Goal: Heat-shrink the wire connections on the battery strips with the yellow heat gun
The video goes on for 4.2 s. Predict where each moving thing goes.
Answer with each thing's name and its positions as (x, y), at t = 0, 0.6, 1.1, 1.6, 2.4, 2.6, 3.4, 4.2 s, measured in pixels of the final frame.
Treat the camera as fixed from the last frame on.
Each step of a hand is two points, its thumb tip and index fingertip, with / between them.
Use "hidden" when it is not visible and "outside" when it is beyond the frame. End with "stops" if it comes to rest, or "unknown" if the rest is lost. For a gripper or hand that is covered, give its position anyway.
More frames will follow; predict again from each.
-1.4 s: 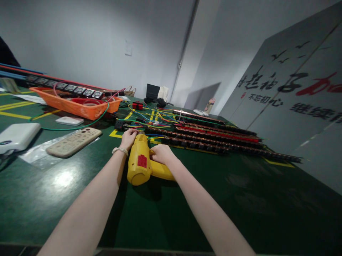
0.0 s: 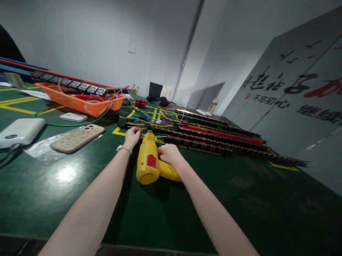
yellow heat gun: (149, 160) (147, 160) (168, 160) (154, 161) (147, 160) (159, 162) (178, 174) (186, 169)
right hand: (159, 155)/(160, 154) (159, 155)/(160, 155) (178, 157)/(178, 157) (165, 156)/(166, 156) (158, 156)/(159, 155) (169, 157)/(169, 157) (189, 167)/(188, 168) (194, 166)/(190, 166)

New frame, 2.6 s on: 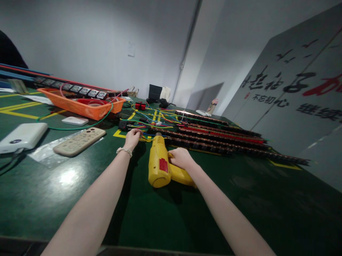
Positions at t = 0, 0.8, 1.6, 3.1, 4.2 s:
yellow heat gun: (160, 163) (179, 175) (186, 170) (153, 190) (139, 188)
right hand: (170, 158)/(170, 158) (190, 168)/(188, 169) (194, 166)/(191, 166) (158, 178)/(151, 155) (136, 226)/(139, 170)

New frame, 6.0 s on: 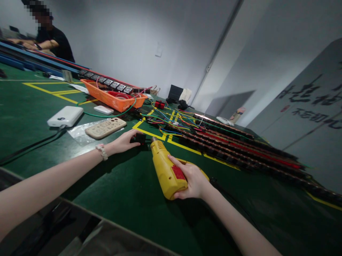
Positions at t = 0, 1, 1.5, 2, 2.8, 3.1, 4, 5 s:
yellow heat gun: (168, 171) (165, 169) (161, 171) (168, 166) (176, 159) (174, 159) (162, 158) (163, 159)
black connector with short wires: (139, 139) (139, 138) (139, 139) (139, 137) (145, 133) (146, 130) stops
left hand: (141, 144)/(144, 135) (143, 143)/(143, 133) (142, 147)/(145, 133) (140, 144)/(145, 133) (145, 138)/(148, 129) (148, 135)/(148, 127) (152, 135)/(148, 127) (153, 136)/(150, 127)
right hand: (173, 198)/(170, 156) (161, 191)/(169, 154) (159, 197)/(165, 155) (165, 186)/(172, 151) (175, 173)/(180, 146) (170, 171)/(178, 145) (157, 175)/(165, 145) (158, 177)/(168, 145)

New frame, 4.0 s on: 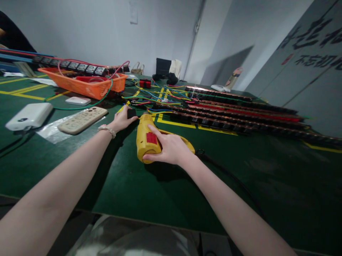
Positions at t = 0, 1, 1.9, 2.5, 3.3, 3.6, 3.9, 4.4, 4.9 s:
yellow heat gun: (148, 139) (150, 140) (159, 134) (154, 138) (162, 134) (157, 137) (150, 142) (159, 135) (162, 135)
right hand: (144, 158)/(150, 125) (146, 160)/(153, 124) (158, 149)/(161, 120) (152, 155)/(155, 123) (161, 148)/(164, 120) (155, 155)/(159, 123) (149, 163)/(151, 127) (159, 152)/(161, 121) (160, 150)/(164, 121)

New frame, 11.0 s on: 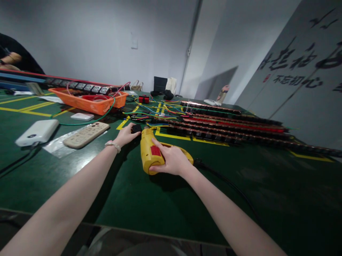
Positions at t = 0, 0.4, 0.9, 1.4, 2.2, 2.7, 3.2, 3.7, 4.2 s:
yellow heat gun: (152, 152) (153, 151) (158, 146) (153, 150) (159, 146) (155, 148) (152, 152) (158, 147) (155, 152)
right hand: (150, 169)/(153, 137) (151, 167)/(154, 136) (156, 160)/(160, 135) (151, 167)/(155, 138) (157, 159)/(161, 133) (153, 164)/(159, 135) (150, 170)/(154, 139) (156, 162)/(160, 134) (152, 169)/(157, 138)

